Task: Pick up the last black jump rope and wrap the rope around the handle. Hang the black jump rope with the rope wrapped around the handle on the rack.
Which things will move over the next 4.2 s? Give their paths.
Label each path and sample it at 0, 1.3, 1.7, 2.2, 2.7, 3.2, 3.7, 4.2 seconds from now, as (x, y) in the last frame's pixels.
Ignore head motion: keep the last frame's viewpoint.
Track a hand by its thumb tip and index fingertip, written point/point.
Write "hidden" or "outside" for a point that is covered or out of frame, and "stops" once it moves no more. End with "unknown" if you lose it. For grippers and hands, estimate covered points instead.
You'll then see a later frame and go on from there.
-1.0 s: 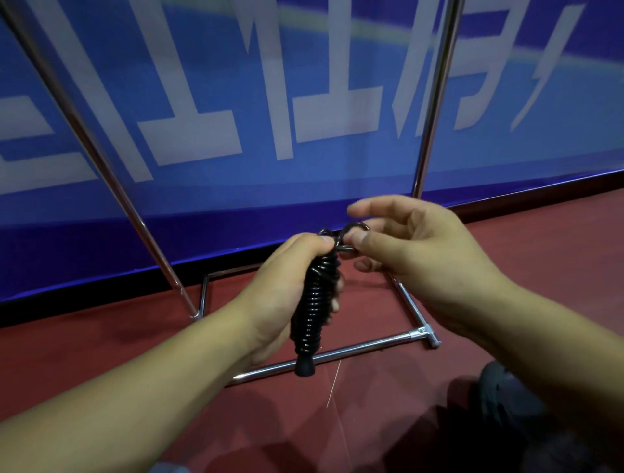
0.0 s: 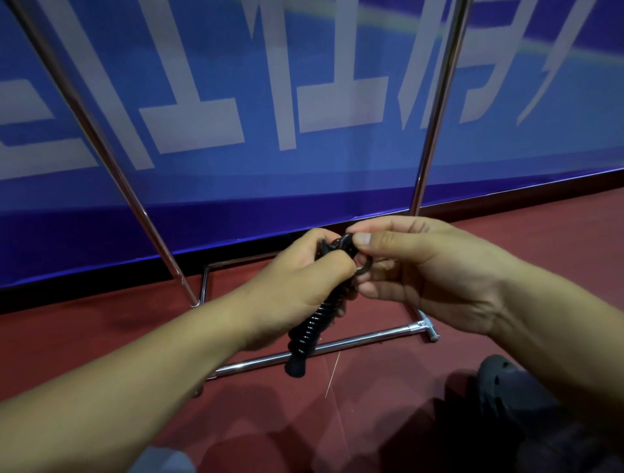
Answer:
coiled black jump rope: (322, 304) (330, 312) (329, 311) (312, 297) (308, 282) (346, 166) outside outside
left hand: (362, 268)/(355, 258) (356, 263)/(357, 265) (355, 262)/(357, 265) (371, 265)/(348, 245) (381, 247)/(344, 256) (375, 68)/(358, 144) outside outside
right hand: (356, 244)/(337, 240) (357, 254)/(357, 255) (349, 243)/(355, 256) (354, 230)/(353, 245) (355, 213)/(357, 232) (383, 63)/(384, 93) outside outside

